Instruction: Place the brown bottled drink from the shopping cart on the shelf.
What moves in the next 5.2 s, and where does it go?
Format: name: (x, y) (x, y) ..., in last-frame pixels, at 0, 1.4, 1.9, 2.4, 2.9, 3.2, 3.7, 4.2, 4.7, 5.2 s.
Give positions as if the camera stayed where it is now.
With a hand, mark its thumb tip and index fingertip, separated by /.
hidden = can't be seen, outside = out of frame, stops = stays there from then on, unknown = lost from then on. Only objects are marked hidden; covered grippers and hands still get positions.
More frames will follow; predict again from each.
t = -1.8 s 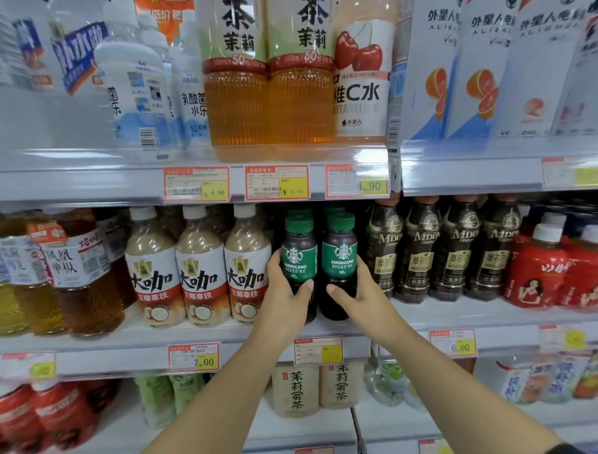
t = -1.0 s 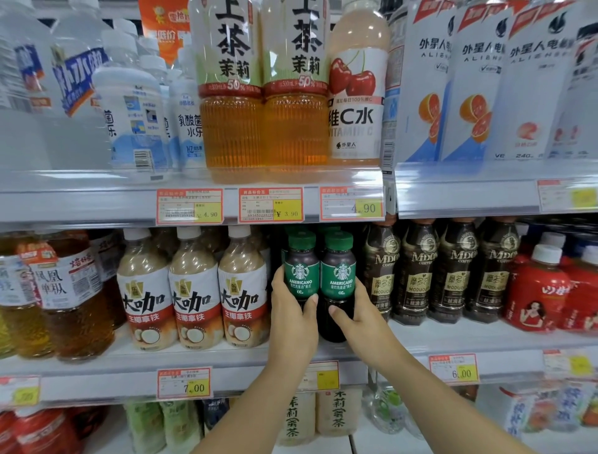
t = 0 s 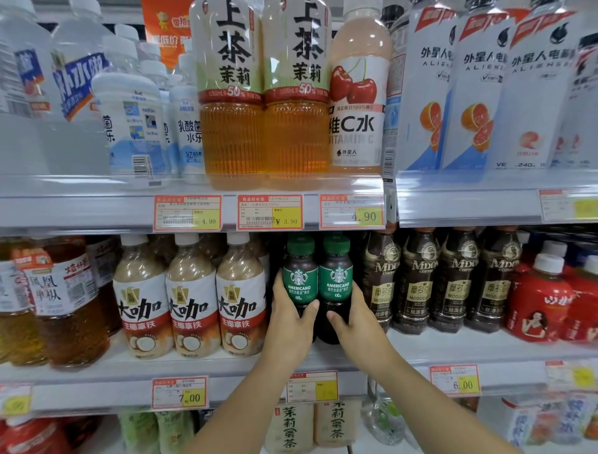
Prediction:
left hand: (314, 303)/(288, 264) (261, 341)/(264, 302) (209, 335)/(175, 278) (211, 335)/(174, 274) (164, 320)/(109, 274) (159, 320)/(112, 271) (210, 344)/(184, 289) (208, 347)/(185, 286) (217, 338)/(204, 289) (239, 327)/(229, 270)
right hand: (330, 312)/(335, 270) (265, 319)/(274, 280) (231, 312)/(231, 253) (234, 310)/(235, 251) (216, 341)/(193, 279) (214, 337)/(191, 279) (239, 336)/(262, 283) (234, 330)/(266, 288) (252, 269)/(257, 241) (250, 298)/(254, 255)

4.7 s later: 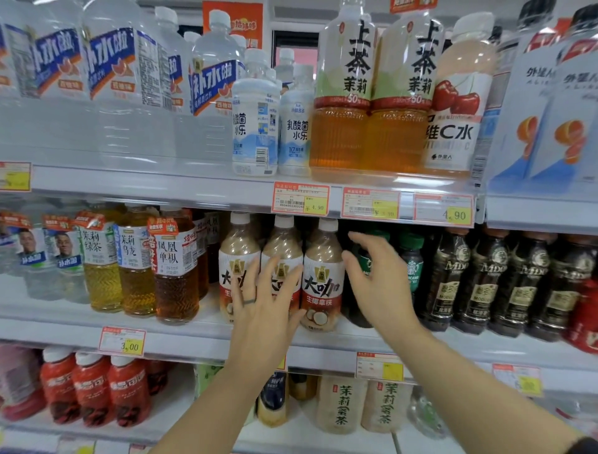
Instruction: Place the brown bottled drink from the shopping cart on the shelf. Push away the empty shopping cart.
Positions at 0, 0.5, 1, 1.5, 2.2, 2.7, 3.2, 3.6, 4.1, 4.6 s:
left hand: (299, 312)/(294, 267) (314, 305)/(313, 253) outside/(361, 447) outside unknown
right hand: (343, 253)/(347, 230) (330, 280)/(335, 242) outside outside unknown

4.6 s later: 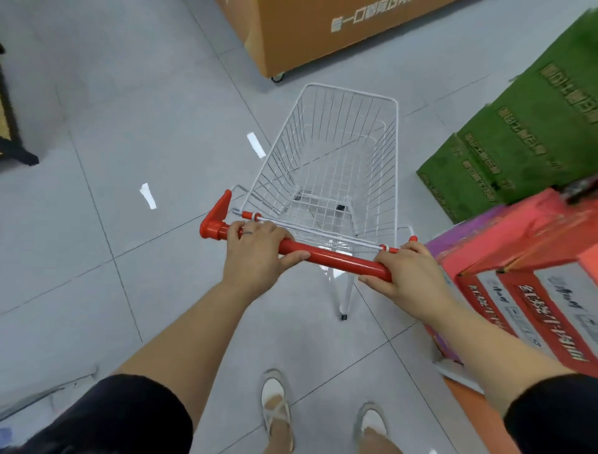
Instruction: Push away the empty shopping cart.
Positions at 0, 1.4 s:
white wire shopping cart with red handle: (329, 183) (469, 140)
left hand: (308, 247)/(292, 239) (423, 147)/(412, 143)
right hand: (357, 273)/(377, 273) (439, 193)/(449, 208)

